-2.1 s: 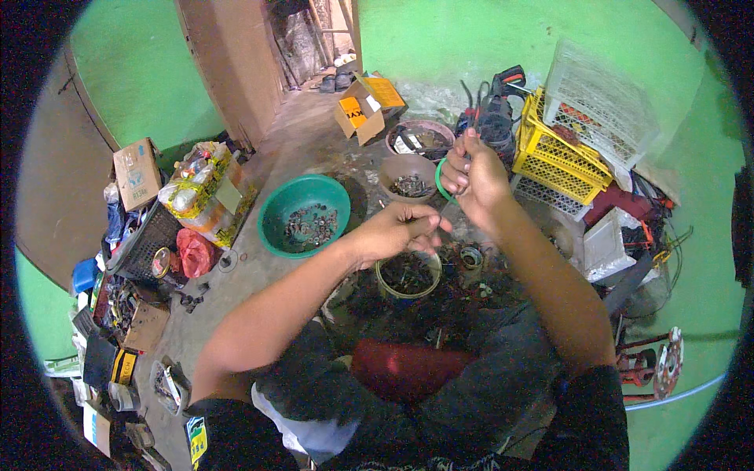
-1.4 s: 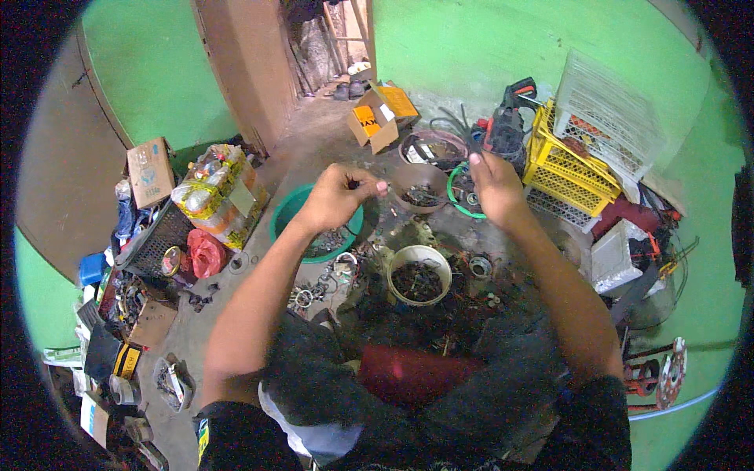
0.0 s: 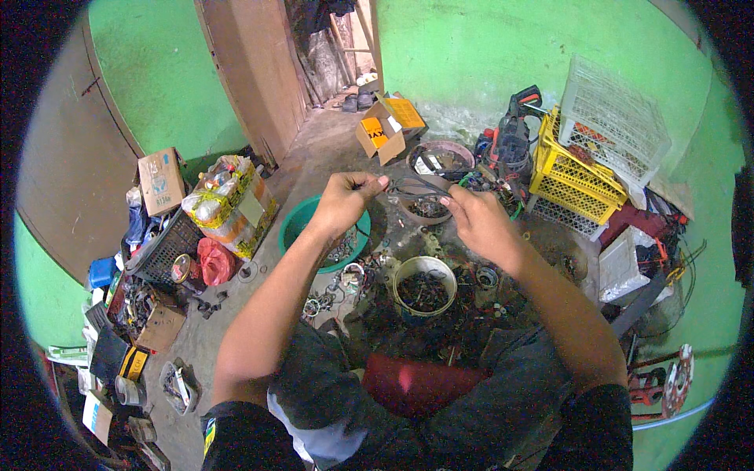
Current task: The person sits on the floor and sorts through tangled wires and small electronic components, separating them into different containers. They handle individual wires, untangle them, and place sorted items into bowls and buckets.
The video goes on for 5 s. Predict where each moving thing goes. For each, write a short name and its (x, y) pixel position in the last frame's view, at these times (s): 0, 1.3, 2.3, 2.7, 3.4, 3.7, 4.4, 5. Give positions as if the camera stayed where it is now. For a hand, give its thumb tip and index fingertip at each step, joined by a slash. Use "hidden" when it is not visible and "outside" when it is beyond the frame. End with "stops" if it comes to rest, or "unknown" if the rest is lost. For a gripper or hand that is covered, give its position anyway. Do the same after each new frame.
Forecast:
black cable: (434, 186) (419, 210) (445, 209) (417, 215) (466, 143) (429, 157) (417, 166) (412, 192)
left hand: (388, 182)/(384, 193) (394, 197)/(382, 187) (438, 221)/(430, 236) (420, 226)/(409, 229) (401, 162)/(401, 165) (400, 156)/(411, 161) (420, 168)/(424, 173) (407, 159)/(420, 157)
right hand: (448, 203)/(452, 203) (441, 226)/(445, 226) (451, 206)/(458, 206) (430, 235)/(425, 218) (466, 153)/(467, 160) (436, 174)/(437, 180) (431, 210)/(431, 184) (423, 219)/(419, 214)

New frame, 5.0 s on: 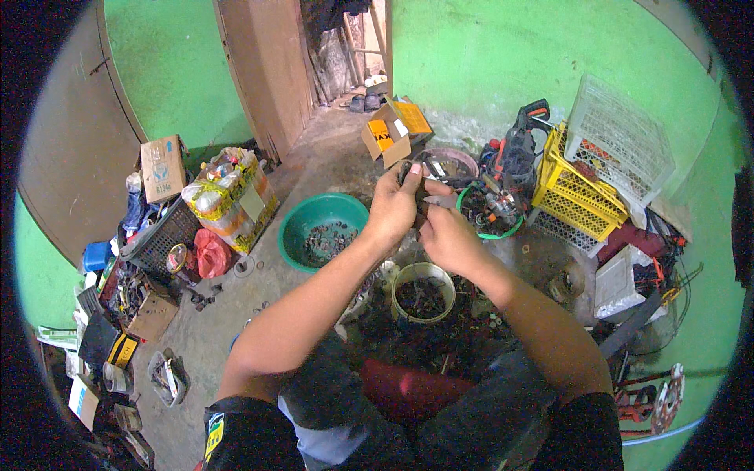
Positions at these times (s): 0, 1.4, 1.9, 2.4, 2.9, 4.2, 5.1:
black cable: (421, 198) (486, 163) (482, 167) (445, 204) (439, 214) (427, 228) (438, 215)
left hand: (418, 164)/(431, 164) (453, 224)/(456, 244) (421, 208)/(419, 231) (409, 175)/(418, 198) (423, 183)/(424, 193) (425, 209)/(421, 212) (444, 205)/(431, 201)
right hand: (429, 226)/(425, 221) (483, 161)/(472, 170) (474, 182)/(475, 191) (457, 219)/(462, 220) (463, 230)/(460, 218) (432, 240)/(434, 223) (444, 225)/(441, 211)

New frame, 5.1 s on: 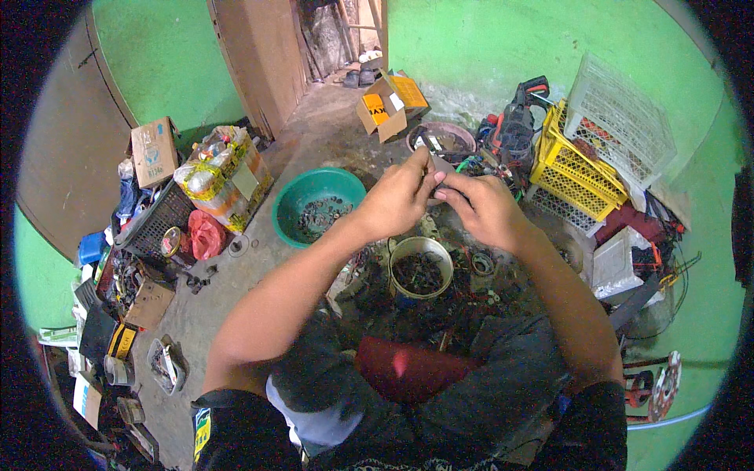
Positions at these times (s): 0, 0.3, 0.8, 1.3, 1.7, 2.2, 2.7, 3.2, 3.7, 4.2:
black cable: (436, 186) (432, 187) (455, 150) (438, 139) (433, 145) (424, 183) (417, 177) (505, 139) (516, 124) (441, 180)
left hand: (442, 175)/(428, 171) (432, 174)/(422, 161) (423, 163)/(417, 158) (425, 147)/(433, 155) (428, 156)/(427, 163) (427, 145)/(439, 135) (407, 130)/(421, 125) (465, 206)/(463, 214) (432, 206)/(427, 215) (419, 166)/(418, 166)
right hand: (442, 196)/(439, 182) (436, 202)/(436, 180) (475, 158)/(476, 149) (451, 149)/(446, 159) (438, 160)/(441, 167) (428, 194)/(429, 190) (426, 190)/(417, 177) (506, 123)/(489, 133) (504, 131)/(507, 135) (437, 193)/(439, 181)

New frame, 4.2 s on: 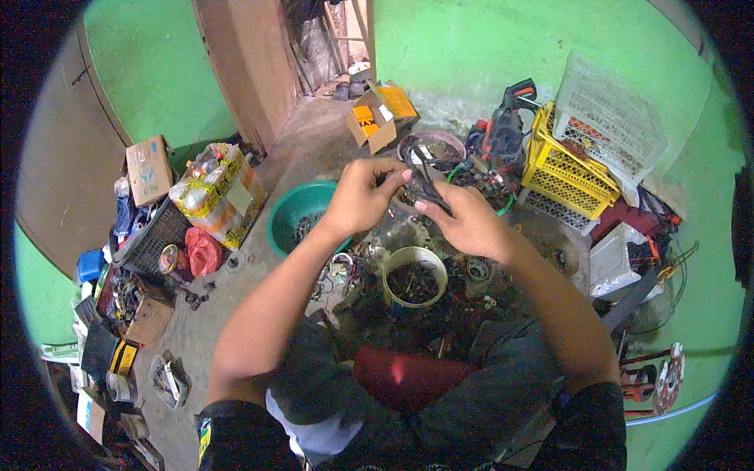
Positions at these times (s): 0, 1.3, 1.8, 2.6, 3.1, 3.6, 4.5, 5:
black cable: (429, 191) (473, 144) (435, 182) (439, 201) (451, 178) (421, 235) (441, 169) (435, 177)
left hand: (406, 178)/(405, 178) (431, 200)/(433, 202) (423, 229)/(426, 223) (438, 226)/(438, 222) (433, 228)/(437, 220) (411, 213)/(413, 210) (426, 184)/(424, 192) (422, 199)/(421, 201)
right hand: (425, 204)/(426, 192) (477, 152)/(472, 167) (446, 192)/(446, 202) (440, 208)/(441, 219) (458, 173)/(456, 179) (431, 228)/(430, 236) (456, 158)/(446, 160) (448, 167)/(435, 174)

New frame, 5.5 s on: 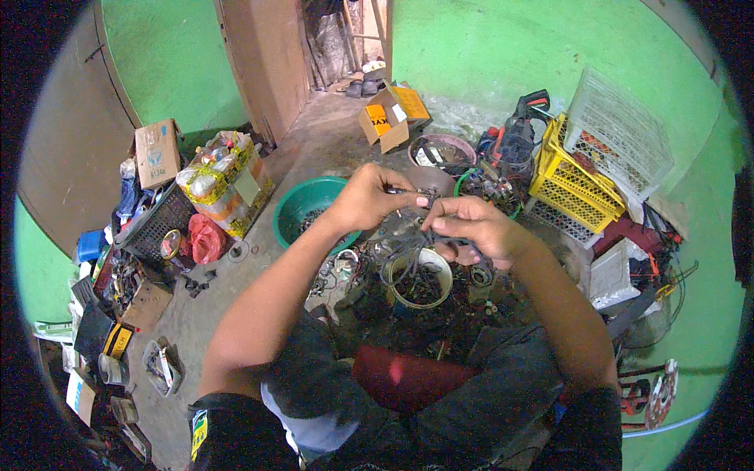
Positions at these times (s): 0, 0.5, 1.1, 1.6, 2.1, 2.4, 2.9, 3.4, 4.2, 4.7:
black cable: (424, 239) (450, 185) (452, 174) (441, 174) (439, 178) (437, 179) (436, 180) (434, 181) (433, 186) (436, 189)
left hand: (420, 202)/(412, 202) (429, 208)/(428, 205) (430, 193)/(427, 187) (423, 171)/(421, 164) (422, 170)/(418, 164) (424, 175)/(419, 168) (431, 187)/(417, 172) (434, 192)/(422, 173) (429, 181)/(424, 172) (434, 187)/(421, 175)
right hand: (437, 220)/(427, 228) (455, 184)/(451, 174) (460, 177)/(452, 172) (450, 182)/(446, 177) (448, 188)/(442, 182) (446, 190)/(441, 184) (441, 192)/(441, 184) (438, 200)/(441, 186) (437, 203)/(439, 190) (437, 209)/(442, 198)

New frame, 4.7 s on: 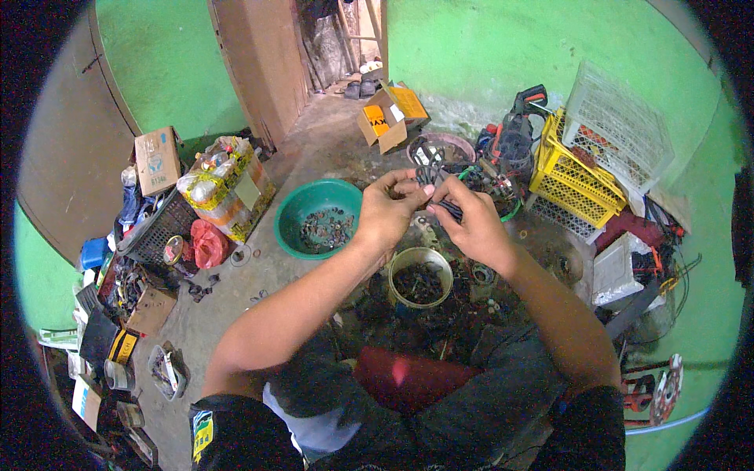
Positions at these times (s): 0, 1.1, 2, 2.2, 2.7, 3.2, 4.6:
black cable: (432, 188) (427, 195) (428, 191) (416, 187) (356, 199) (343, 197) (372, 182)
left hand: (430, 187)/(417, 175) (422, 178)/(415, 172) (422, 181)/(416, 179) (410, 186)/(407, 179) (350, 194)/(352, 194) (337, 194)/(337, 198) (365, 175)/(365, 178)
right hand: (433, 209)/(439, 198) (435, 205)/(438, 192) (429, 205)/(431, 189) (417, 205)/(417, 191) (362, 211)/(358, 197) (348, 206)/(348, 196) (376, 185)/(373, 175)

